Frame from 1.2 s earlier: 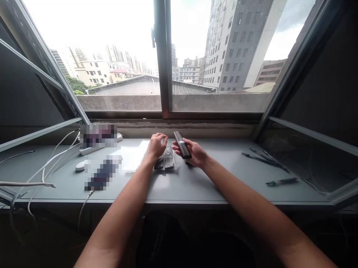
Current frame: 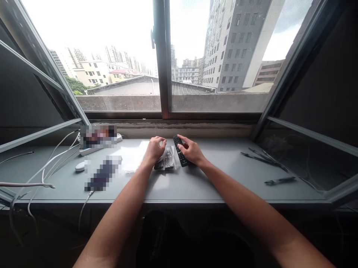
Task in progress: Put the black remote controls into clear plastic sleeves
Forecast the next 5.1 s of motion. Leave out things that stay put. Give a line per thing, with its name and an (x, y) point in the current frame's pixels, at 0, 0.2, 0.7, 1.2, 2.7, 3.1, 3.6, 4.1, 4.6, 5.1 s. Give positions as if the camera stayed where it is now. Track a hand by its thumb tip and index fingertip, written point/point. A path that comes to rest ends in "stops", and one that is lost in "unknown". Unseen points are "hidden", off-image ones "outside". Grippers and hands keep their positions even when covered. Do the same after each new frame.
black remote control: (169, 158) (169, 158) (170, 158) (168, 153) (173, 150) (173, 151) (177, 154) (180, 152) (191, 141) (186, 145)
clear plastic sleeve: (169, 159) (169, 159) (170, 159) (168, 154) (174, 151) (172, 149) (170, 144) (158, 141) (153, 137) (157, 140)
left hand: (165, 141)/(167, 142) (166, 142)/(167, 143) (166, 147)/(168, 145) (163, 145)/(165, 145) (163, 132)/(168, 137) (163, 132)/(167, 138) (168, 137)/(170, 143) (149, 133)/(150, 134) (143, 134)/(144, 134) (151, 133)/(151, 133)
right hand: (178, 146)/(177, 136) (177, 148)/(174, 142) (170, 158)/(171, 155) (168, 160)/(167, 158) (171, 157)/(172, 156) (170, 155)/(171, 155) (171, 152)/(170, 153) (173, 151)/(173, 152) (184, 140)/(185, 139) (178, 143)/(176, 141)

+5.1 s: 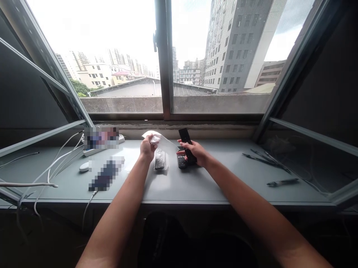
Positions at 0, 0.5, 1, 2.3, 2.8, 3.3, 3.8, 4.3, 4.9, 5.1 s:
black remote control: (187, 146) (182, 151) (178, 159) (177, 159) (182, 152) (184, 147) (185, 146) (186, 147) (180, 148) (179, 149)
clear plastic sleeve: (159, 141) (161, 147) (163, 148) (170, 143) (140, 154) (138, 158) stops
left hand: (153, 135)/(153, 135) (156, 136)/(160, 136) (162, 137)/(166, 138) (166, 140)/(166, 137) (139, 147)/(138, 141) (162, 138)/(160, 138) (164, 141)/(165, 139) (167, 142)/(169, 141) stops
right hand: (180, 144)/(178, 142) (175, 150)/(172, 148) (173, 163)/(164, 159) (172, 164)/(164, 159) (182, 138)/(170, 149) (183, 141)/(176, 142) (184, 140)/(178, 143) (185, 140)/(178, 141) (174, 152)/(179, 146) (173, 153)/(177, 147)

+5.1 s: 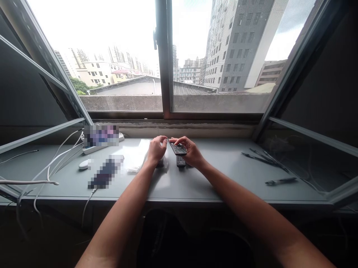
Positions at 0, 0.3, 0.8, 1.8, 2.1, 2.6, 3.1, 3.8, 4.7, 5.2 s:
black remote control: (178, 147) (178, 141) (181, 144) (171, 149) (173, 151) (172, 154) stops
black remote control: (161, 162) (161, 162) (161, 162) (161, 162) (161, 162) (161, 160) (168, 152) (173, 147) (167, 142) (169, 138)
clear plastic sleeve: (162, 162) (162, 162) (162, 162) (162, 162) (162, 162) (162, 161) (168, 152) (173, 147) (166, 140) (167, 130)
left hand: (167, 140)/(169, 139) (165, 140)/(168, 139) (165, 140)/(168, 139) (167, 136)/(167, 136) (164, 139)/(166, 140) (165, 149)/(163, 144) (165, 140)/(166, 133) (162, 134)/(166, 136) (165, 134)/(172, 139) (169, 135)/(177, 141)
right hand: (173, 151)/(176, 145) (178, 141)/(178, 140) (178, 143)/(178, 139) (170, 157)/(167, 146) (168, 161)/(168, 149) (167, 165)/(168, 159) (171, 147)/(172, 144) (170, 155)/(170, 158) (169, 153)/(171, 157) (170, 152)/(170, 153)

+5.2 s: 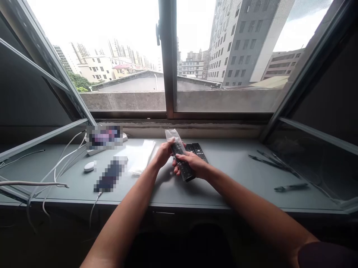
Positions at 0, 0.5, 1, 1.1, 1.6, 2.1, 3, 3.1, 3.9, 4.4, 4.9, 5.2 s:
black remote control: (182, 159) (181, 159) (195, 145) (197, 145) (185, 170) (184, 165) (184, 165) (187, 162) (184, 167) (182, 168) (185, 159) (183, 154)
clear plastic sleeve: (178, 150) (172, 143) (155, 140) (161, 145) (164, 148) (175, 146) (169, 149) (166, 146) (165, 148) (144, 155) (142, 160) (142, 160)
right hand: (175, 155)/(175, 157) (175, 155)/(174, 159) (189, 141)/(189, 149) (191, 138)/(185, 140) (178, 169)/(170, 169) (175, 163)/(171, 162) (176, 161)/(170, 159) (179, 158)/(171, 155) (175, 162)/(169, 162) (175, 162)/(167, 164) (184, 150)/(173, 153) (186, 148)/(176, 150)

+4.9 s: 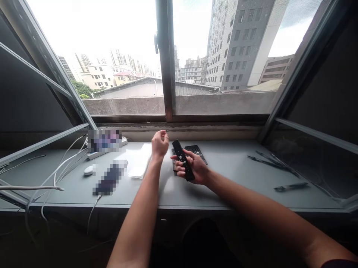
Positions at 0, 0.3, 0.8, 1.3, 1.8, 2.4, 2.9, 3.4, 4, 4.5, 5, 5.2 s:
black remote control: (183, 160) (182, 156) (175, 156) (167, 157) stops
clear plastic sleeve: (140, 161) (140, 161) (140, 161) (140, 161) (140, 161) (140, 161) (140, 161) (140, 161) (142, 161) (153, 131) (144, 143) (139, 157)
left hand: (167, 136)/(168, 134) (173, 146)/(173, 141) (171, 144)/(171, 138) (164, 136)/(168, 138) (168, 142)/(168, 143) (167, 147)/(162, 143) (167, 147)/(167, 146) (166, 147)/(166, 146) (161, 150)/(156, 149) (158, 138)/(147, 124) (153, 148)/(152, 134) (157, 152)/(154, 145)
right hand: (182, 151)/(172, 154) (184, 149)/(174, 152) (177, 156)/(176, 152) (174, 162)/(176, 150) (175, 159)/(175, 155) (174, 162)/(173, 158) (177, 159)/(176, 156) (198, 143)/(198, 143) (199, 146)/(199, 148) (195, 146)/(194, 146) stops

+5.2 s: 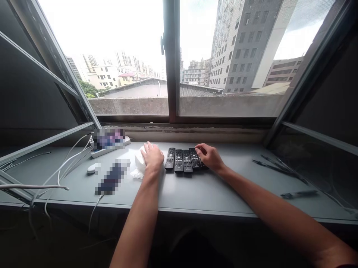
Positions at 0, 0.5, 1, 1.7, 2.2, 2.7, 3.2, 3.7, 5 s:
black remote control: (201, 160) (201, 160) (201, 160) (201, 160) hidden hidden hidden hidden (202, 147)
clear plastic sleeve: (142, 158) (141, 160) (143, 158) (144, 140) (170, 142) (181, 153) (177, 144) (172, 144) (166, 146)
left hand: (159, 153)/(156, 146) (160, 144)/(159, 139) (158, 152)/(155, 153) (158, 144)/(149, 131) (172, 140)/(166, 131) (180, 143)/(180, 139) (168, 137)/(168, 135) (171, 139)/(174, 138) (166, 141)/(166, 140)
right hand: (196, 149)/(195, 150) (196, 150)/(195, 152) (195, 152)/(194, 153) (194, 152)/(194, 155) (190, 156)/(186, 145) (188, 160)/(185, 158) (189, 156)/(188, 152) (191, 153)/(190, 147) (202, 144)/(196, 143)

